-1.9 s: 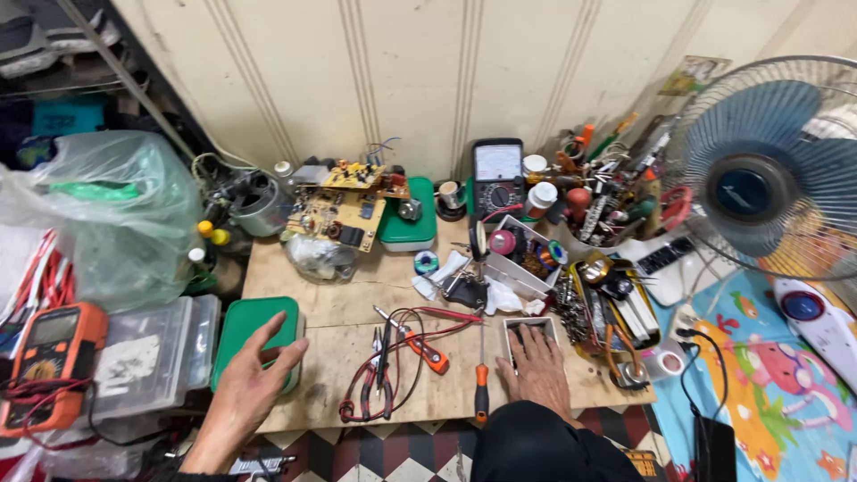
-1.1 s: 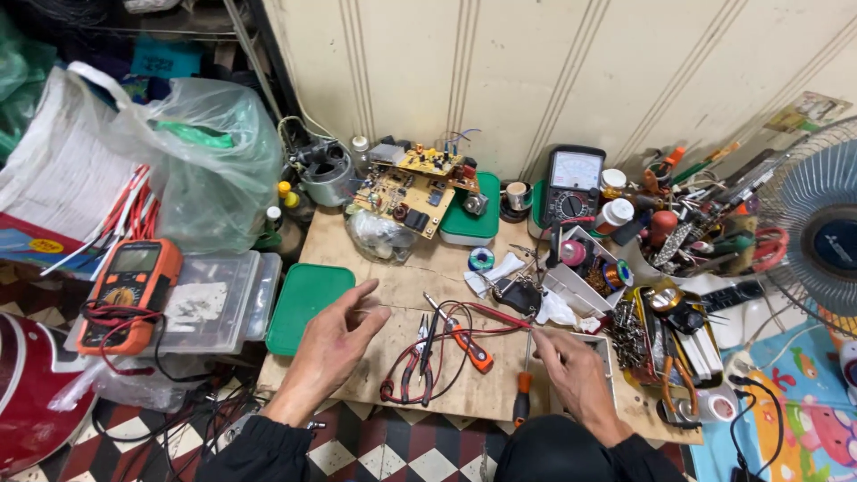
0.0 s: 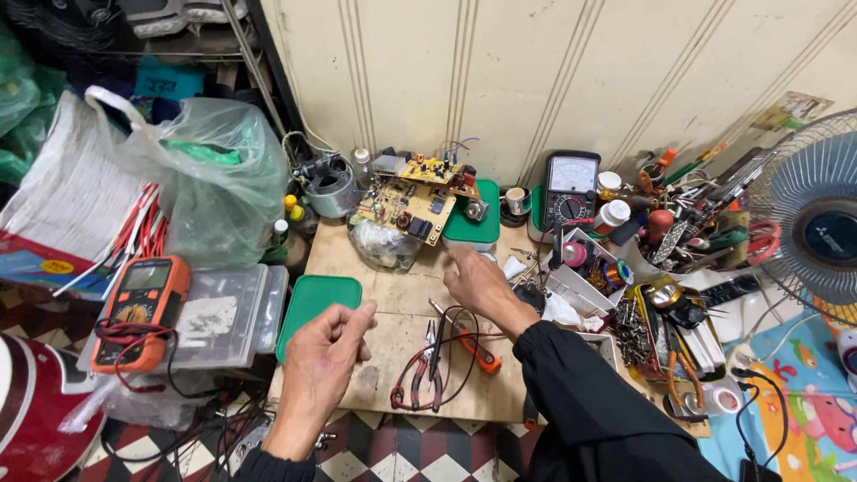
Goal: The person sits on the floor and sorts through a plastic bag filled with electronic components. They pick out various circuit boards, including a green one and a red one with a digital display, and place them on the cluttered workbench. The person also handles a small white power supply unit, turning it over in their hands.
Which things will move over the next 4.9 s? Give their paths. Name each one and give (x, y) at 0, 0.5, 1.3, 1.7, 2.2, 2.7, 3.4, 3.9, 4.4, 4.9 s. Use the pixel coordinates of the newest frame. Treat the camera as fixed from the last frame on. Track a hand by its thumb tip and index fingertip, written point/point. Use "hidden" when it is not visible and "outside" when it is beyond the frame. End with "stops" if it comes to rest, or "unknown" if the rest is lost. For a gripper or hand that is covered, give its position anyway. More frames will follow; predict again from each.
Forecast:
yellow circuit board with heatsink: (420, 169) (420, 169) (420, 169) (420, 169) (417, 165) (421, 166) (433, 223) (416, 277) (414, 286) (418, 292)
left hand: (371, 307)/(372, 340) (388, 329)/(369, 296) (397, 336)/(384, 303) (400, 332)/(389, 304) (418, 333)/(407, 304) (415, 331)/(406, 304) (345, 264)/(337, 246) (364, 294)/(359, 272) (366, 305)/(356, 284) (370, 308)/(359, 296)
right hand: (450, 272)/(447, 268) (443, 250)/(453, 237) (477, 216)/(487, 198) (478, 221)/(494, 201) (450, 168)/(454, 172) (446, 169)/(452, 166) (490, 238)/(488, 206) (474, 312)/(479, 270) (462, 320)/(474, 272) (453, 311)/(474, 269)

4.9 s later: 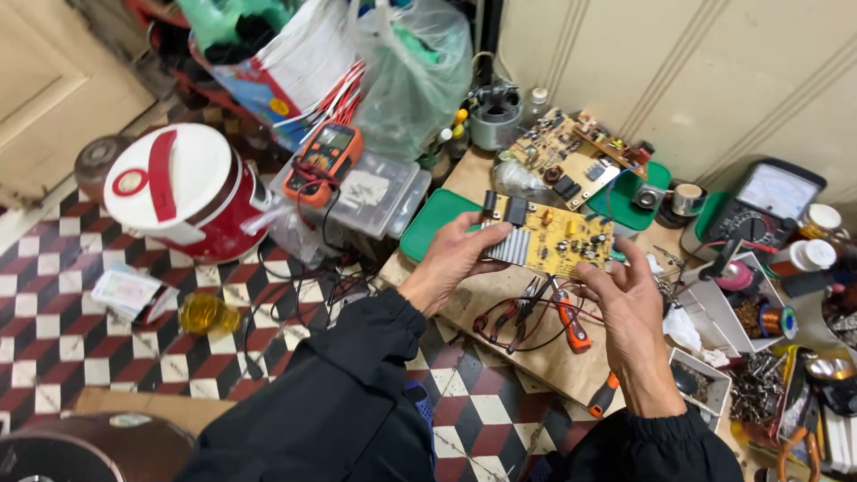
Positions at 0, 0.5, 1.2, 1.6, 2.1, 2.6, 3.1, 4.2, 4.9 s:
yellow circuit board with heatsink: (549, 237) (558, 246) (568, 252) (575, 259) (541, 255) (538, 253) (542, 256) (535, 284) (561, 292)
left hand: (507, 226)/(495, 217) (523, 238)/(509, 229) (533, 251)/(519, 232) (544, 261)/(528, 235) (503, 233)/(495, 238) (506, 227)/(500, 240) (533, 276)/(527, 220) (520, 280)/(525, 273) (533, 309)/(545, 286)
right hand: (578, 266)/(614, 239) (552, 260)/(634, 225) (567, 252)/(635, 241) (555, 251)/(628, 236) (605, 258)/(612, 240) (611, 260)/(604, 242) (611, 263)/(603, 250) (620, 259)/(604, 252) (609, 260)/(607, 258)

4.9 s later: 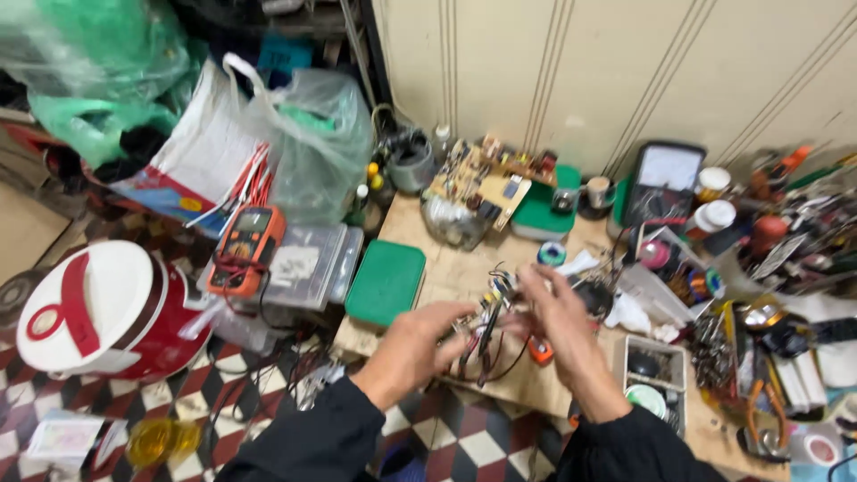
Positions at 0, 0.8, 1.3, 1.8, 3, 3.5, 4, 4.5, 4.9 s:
yellow circuit board with heatsink: (493, 311) (492, 281) (484, 243) (532, 155) (512, 157) stops
translucent plastic bag of components: (316, 145) (316, 145) (316, 145) (316, 145) hidden (307, 389) (427, 363) (504, 309) (503, 323)
red-handled pliers: (469, 343) (469, 343) (469, 343) (469, 343) (469, 343) (480, 338) (569, 325) (581, 362) (581, 362)
orange voltage tester: (538, 348) (538, 348) (538, 348) (538, 348) (538, 348) (538, 348) (603, 344) (612, 354) (612, 354)
red and black test leads: (509, 359) (509, 359) (509, 359) (509, 359) (509, 359) (516, 329) (588, 321) (598, 360) (598, 360)
left hand: (469, 336)/(475, 310) (421, 281)/(408, 274) (400, 266)/(404, 259) (345, 188)/(320, 190) unknown
right hand: (522, 271)/(527, 265) (532, 282)/(546, 249) (521, 247)/(515, 244) (561, 152)/(561, 152) (556, 283)/(551, 269) (443, 387)/(446, 351) (542, 359)/(548, 333) (538, 345)/(516, 340) (528, 387)/(512, 399)

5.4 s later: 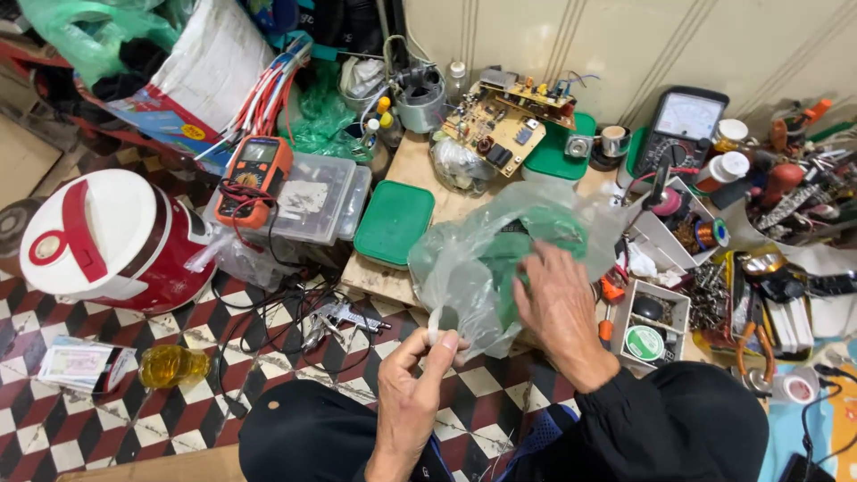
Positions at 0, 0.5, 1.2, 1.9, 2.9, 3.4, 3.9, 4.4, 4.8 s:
translucent plastic bag of components: (509, 265) (510, 273) (527, 266) (517, 266) (514, 262) (497, 260) (501, 260) (528, 251) (539, 256)
red circuit board with wired digital display: hidden hidden hidden hidden hidden (463, 269) (463, 269) (501, 253) (507, 261)
left hand: (451, 338)/(465, 353) (439, 317)/(429, 302) (478, 296)/(446, 283) (528, 339)/(521, 317) (469, 275)/(465, 274) (442, 255)/(434, 243) (447, 250)/(435, 253) (487, 275)/(495, 240) (483, 295)/(472, 244)
right hand: (517, 279)/(527, 272) (454, 347)/(448, 332) (498, 333)/(475, 329) (531, 366)/(513, 340) (573, 243)/(559, 237) (523, 251)/(537, 237) (509, 238)/(544, 254) (529, 231)/(522, 247) (561, 249)/(550, 235)

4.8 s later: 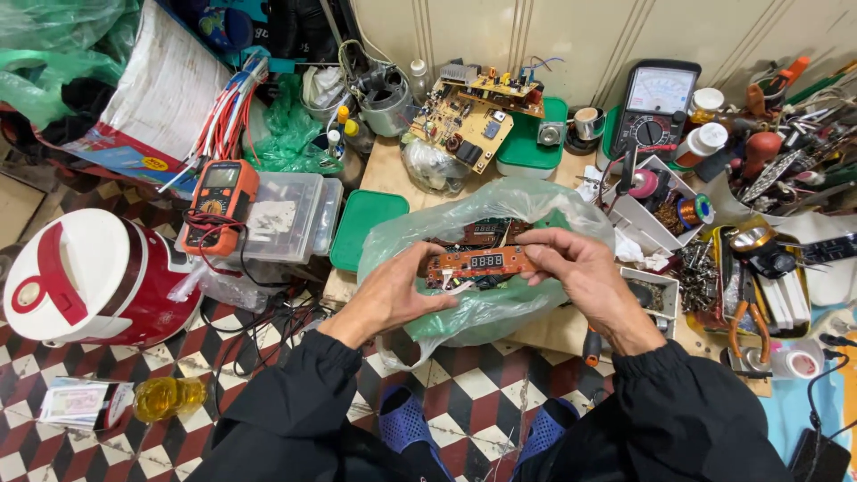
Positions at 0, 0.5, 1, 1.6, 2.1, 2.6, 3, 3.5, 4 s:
red circuit board with wired digital display: (479, 265) (472, 215) (477, 212) (507, 298) (519, 337) (501, 329) (507, 332) (509, 334) (510, 326)
left hand: (456, 303)/(442, 251) (419, 212)/(416, 190) (432, 203)/(427, 188) (425, 243)/(419, 188) (429, 320)/(424, 287) (455, 354)/(448, 324) (465, 358)/(461, 327) (469, 360)/(470, 326) (472, 361)/(478, 330)
right hand: (532, 248)/(521, 234) (522, 243)/(510, 212) (452, 269)/(467, 254) (587, 337)/(569, 299) (590, 303)/(561, 293) (541, 274)/(537, 278) stops

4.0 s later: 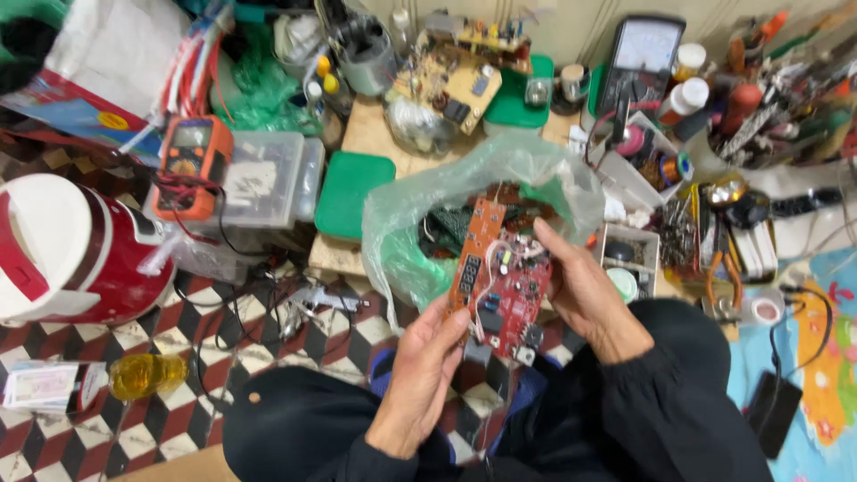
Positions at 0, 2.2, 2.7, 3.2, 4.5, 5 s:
red circuit board with wired digital display: (501, 284) (599, 76) (609, 117) (672, 127) outside (487, 18)
black gooseneck lamp: (620, 123) hidden hidden (524, 133) hidden hidden
left hand: (466, 317)/(469, 290) (611, 112)/(590, 139) (625, 157)/(597, 122) (682, 197)/(650, 145) outside/(449, 24) (510, 19)/(492, 43)

